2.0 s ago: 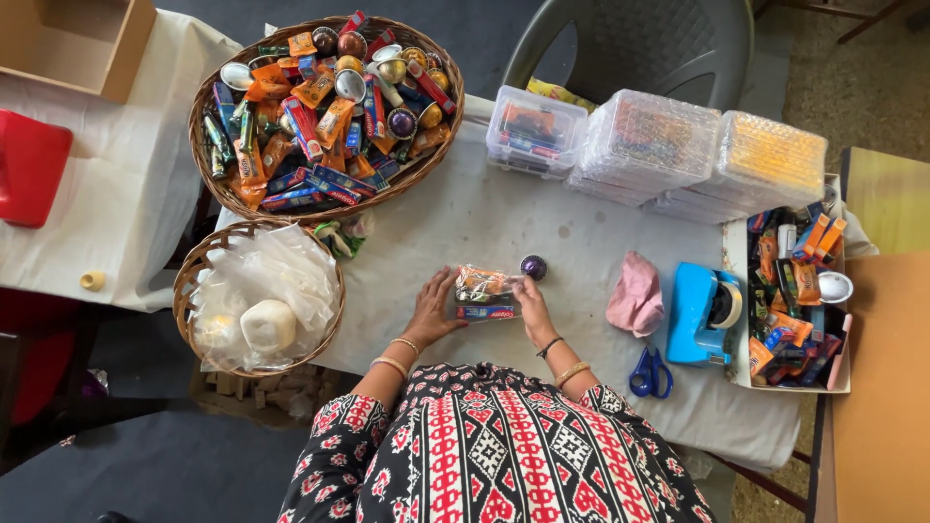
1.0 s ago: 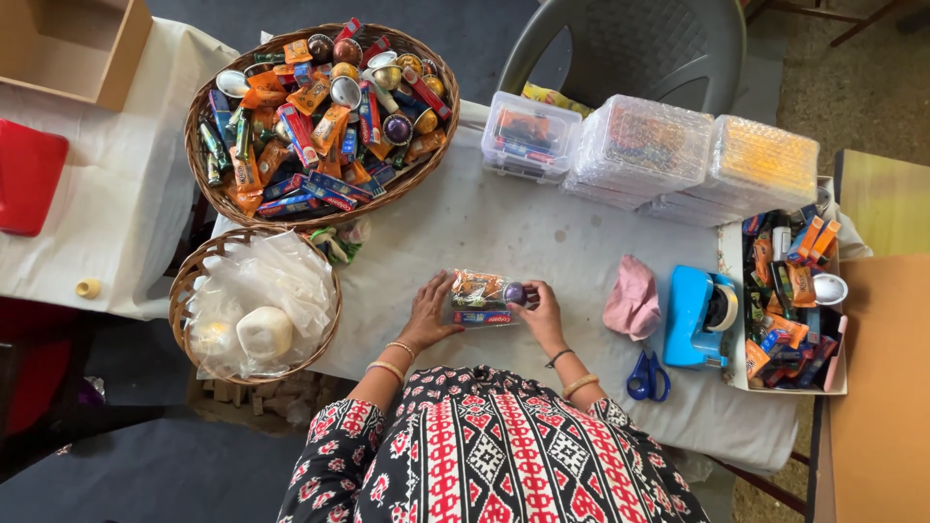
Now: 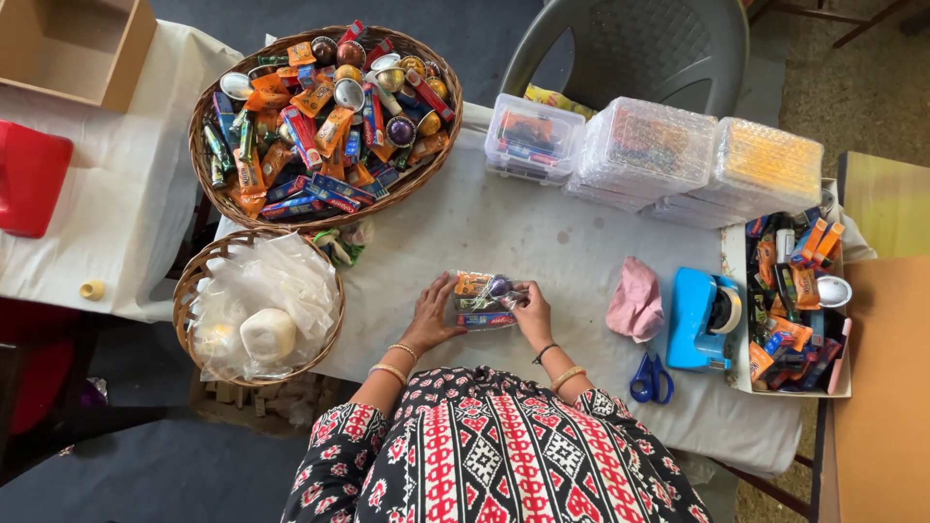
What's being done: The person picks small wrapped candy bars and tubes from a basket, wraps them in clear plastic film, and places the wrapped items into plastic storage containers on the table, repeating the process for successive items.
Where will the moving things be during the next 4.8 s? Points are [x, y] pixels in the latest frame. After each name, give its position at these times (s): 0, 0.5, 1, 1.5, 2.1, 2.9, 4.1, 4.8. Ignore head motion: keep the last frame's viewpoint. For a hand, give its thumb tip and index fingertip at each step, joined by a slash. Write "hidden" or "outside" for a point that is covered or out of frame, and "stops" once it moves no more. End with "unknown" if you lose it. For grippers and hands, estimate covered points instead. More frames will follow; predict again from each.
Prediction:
clear plastic bag of miniature packets: [485, 301] [486, 300] [484, 299] [482, 299] [486, 299] [502, 263] stops
purple dome capsule: [498, 286] [496, 287] [493, 284] [492, 284] [497, 285] [513, 250] stops
left hand: [465, 334]/[456, 277] [465, 334]/[456, 277] [464, 333]/[457, 277] [465, 333]/[457, 277] [453, 297]/[446, 286] [469, 255]/[466, 250] [443, 332]/[441, 298] [437, 343]/[423, 304]
right hand: [502, 299]/[516, 289] [520, 291]/[514, 288] [493, 305]/[505, 297] [504, 298]/[505, 291] [517, 283]/[522, 273] [542, 250]/[542, 245] [550, 384]/[568, 352] outside

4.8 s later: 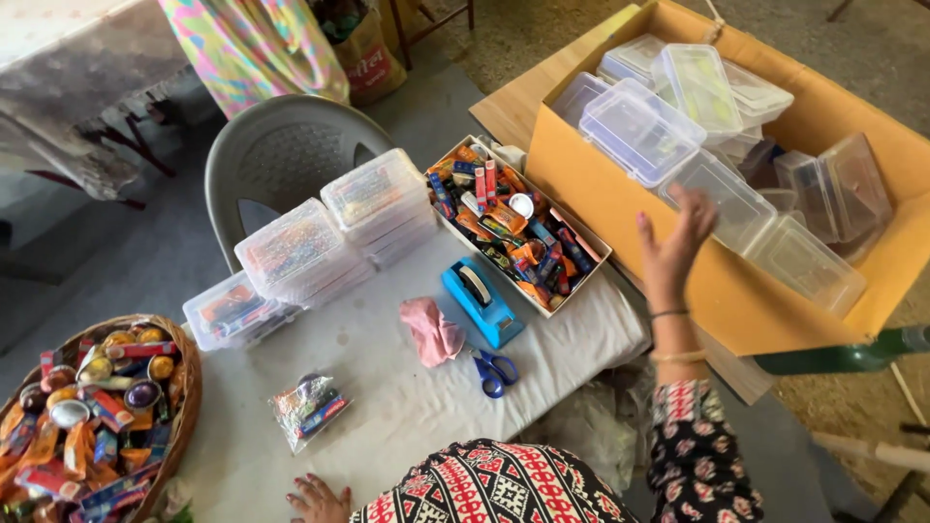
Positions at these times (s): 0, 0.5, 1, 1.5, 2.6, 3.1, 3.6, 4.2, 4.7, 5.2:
clear plastic container with hinged lid: [641, 132] [642, 126] [568, 171] [349, 414] [340, 438] [348, 437] [323, 417] [317, 429] [305, 436] [298, 423]
pink cloth: [430, 330] [430, 330] [430, 330] [430, 330] [302, 392] [312, 397] [312, 395] [301, 402] [314, 407] [265, 486]
left hand: [350, 483]/[305, 467] [376, 500]/[352, 479] [389, 443]/[375, 427] [342, 449]/[328, 426] [326, 452]/[323, 432] [325, 458]/[324, 435] [340, 450]/[289, 425] [314, 463]/[300, 426] [258, 469]/[292, 438] [246, 466]/[281, 440]
right hand: [636, 216]/[671, 193] [625, 181]/[660, 131] [600, 219]/[609, 196] [413, 374]/[409, 361] [334, 417]/[316, 387] [336, 374]/[335, 369] [341, 392]/[346, 363] [336, 412]/[344, 364] [362, 414]/[359, 376] [339, 484]/[317, 476]

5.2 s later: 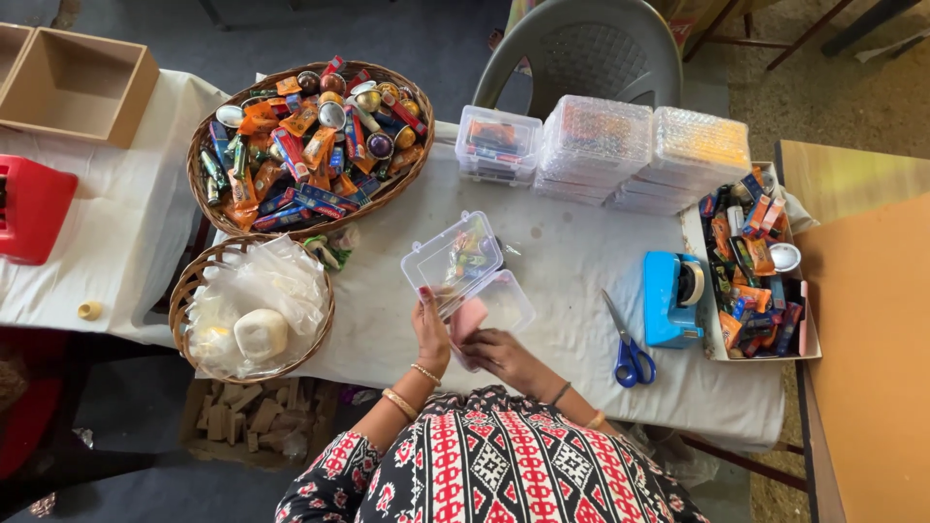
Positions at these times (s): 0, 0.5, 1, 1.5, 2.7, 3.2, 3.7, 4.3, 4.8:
clear plastic container with hinged lid: [477, 291] [474, 291] [484, 312] [482, 317] [441, 307] [541, 285] [552, 268] [560, 252] [533, 249]
pink cloth: [466, 323] [466, 329] [493, 300] [483, 281] [580, 296] [597, 302] stops
left hand: [421, 289]/[446, 291] [423, 286]/[445, 293] [449, 296]/[465, 306] [453, 297]/[471, 310] [395, 283]/[414, 292] [470, 263]/[469, 262] [447, 277]/[432, 268] [426, 281]/[420, 282] [404, 292]/[398, 293]
right hand: [475, 361]/[466, 342] [476, 357]/[475, 334] [486, 320]/[489, 303] [487, 303]/[490, 288] [579, 312]/[595, 291] [569, 308]/[570, 287] [583, 281]/[591, 260] [520, 278]/[533, 266] [488, 287]/[498, 275]

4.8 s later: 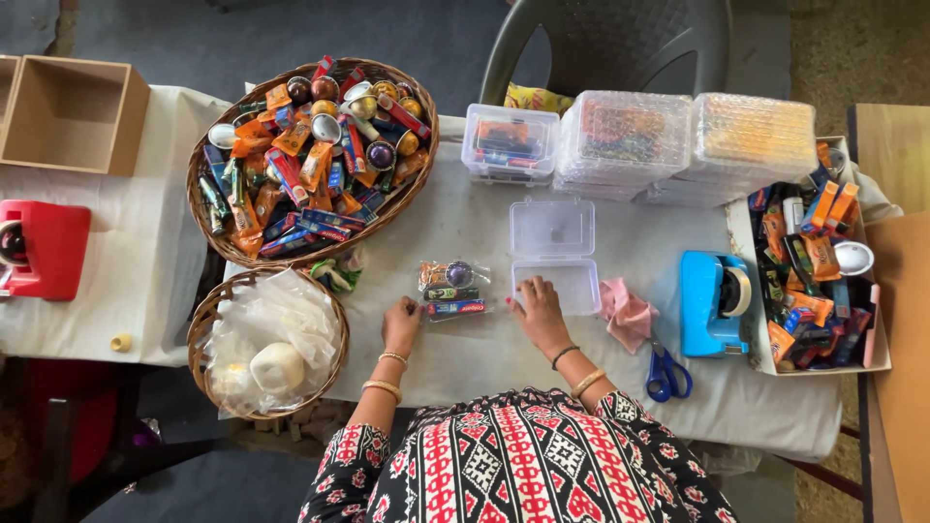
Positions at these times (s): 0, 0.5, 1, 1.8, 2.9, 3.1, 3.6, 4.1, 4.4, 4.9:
clear plastic bag of miniature packets: [453, 289] [448, 289] [444, 277] [551, 286] [550, 291] [552, 292] [566, 296] [563, 297] [562, 297] [554, 294]
purple dome capsule: [459, 273] [457, 274] [449, 273] [559, 280] [556, 274] [561, 274] [570, 278] stops
left hand: [422, 306]/[416, 306] [420, 307]/[416, 307] [415, 299]/[413, 303] [519, 305]/[513, 304] [529, 310]/[530, 269] [533, 311]/[535, 269] [535, 304]/[554, 275] [538, 316]/[556, 281] [526, 318]/[545, 280] [525, 268]/[515, 229]
right hand: [507, 303]/[517, 289] [473, 280]/[483, 258] [472, 258]/[480, 254] [578, 272]/[588, 262] [548, 286]/[555, 266] [555, 290]/[569, 269] [583, 297]/[592, 280] [581, 309]/[591, 283] [587, 312]/[595, 284] [591, 314]/[601, 295]

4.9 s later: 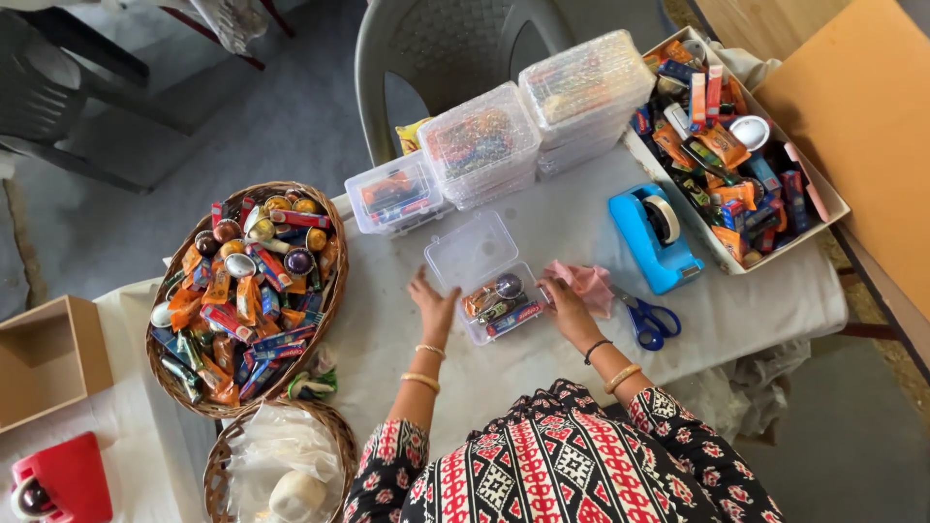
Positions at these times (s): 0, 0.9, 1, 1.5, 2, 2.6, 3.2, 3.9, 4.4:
clear plastic container with hinged lid: [488, 283] [503, 300] [504, 300] [501, 301] [498, 302] [502, 301] [503, 302] [494, 315] [490, 306]
pink cloth: [584, 286] [584, 286] [584, 286] [584, 286] [584, 286] [551, 264] [483, 298] [535, 269] [517, 345]
left hand: [462, 292]/[434, 263] [496, 350]/[497, 316] [494, 346]/[497, 317] [496, 345]/[495, 316] [488, 340]/[491, 317] [472, 325]/[462, 321] [473, 326]/[464, 326] [460, 328]/[449, 318] [455, 327]/[444, 312]
right hand: [540, 305]/[540, 285] [543, 306]/[549, 285] [540, 315]/[546, 286] [538, 317]/[539, 290] [545, 309]/[537, 291] [564, 283]/[561, 274] [478, 319]/[476, 302] [536, 290]/[533, 276] [514, 321]/[505, 329]

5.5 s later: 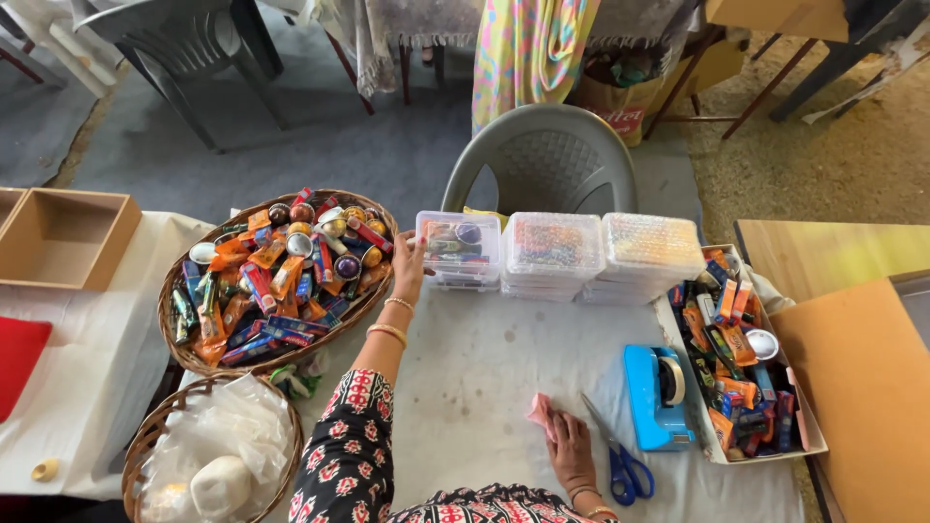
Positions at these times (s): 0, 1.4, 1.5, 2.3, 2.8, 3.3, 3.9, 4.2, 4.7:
small cream tube: [334, 244] [334, 244] [334, 244] [334, 244] [334, 244] [334, 244] [334, 244] [323, 231] [328, 265]
left hand: [423, 238]/[417, 231] [433, 486]/[435, 442] [421, 503]/[424, 463] [378, 438]/[379, 421] [357, 280]/[347, 263] [340, 241]/[338, 212] [356, 275]/[348, 269] [363, 256]/[351, 250] [344, 278]/[339, 274]

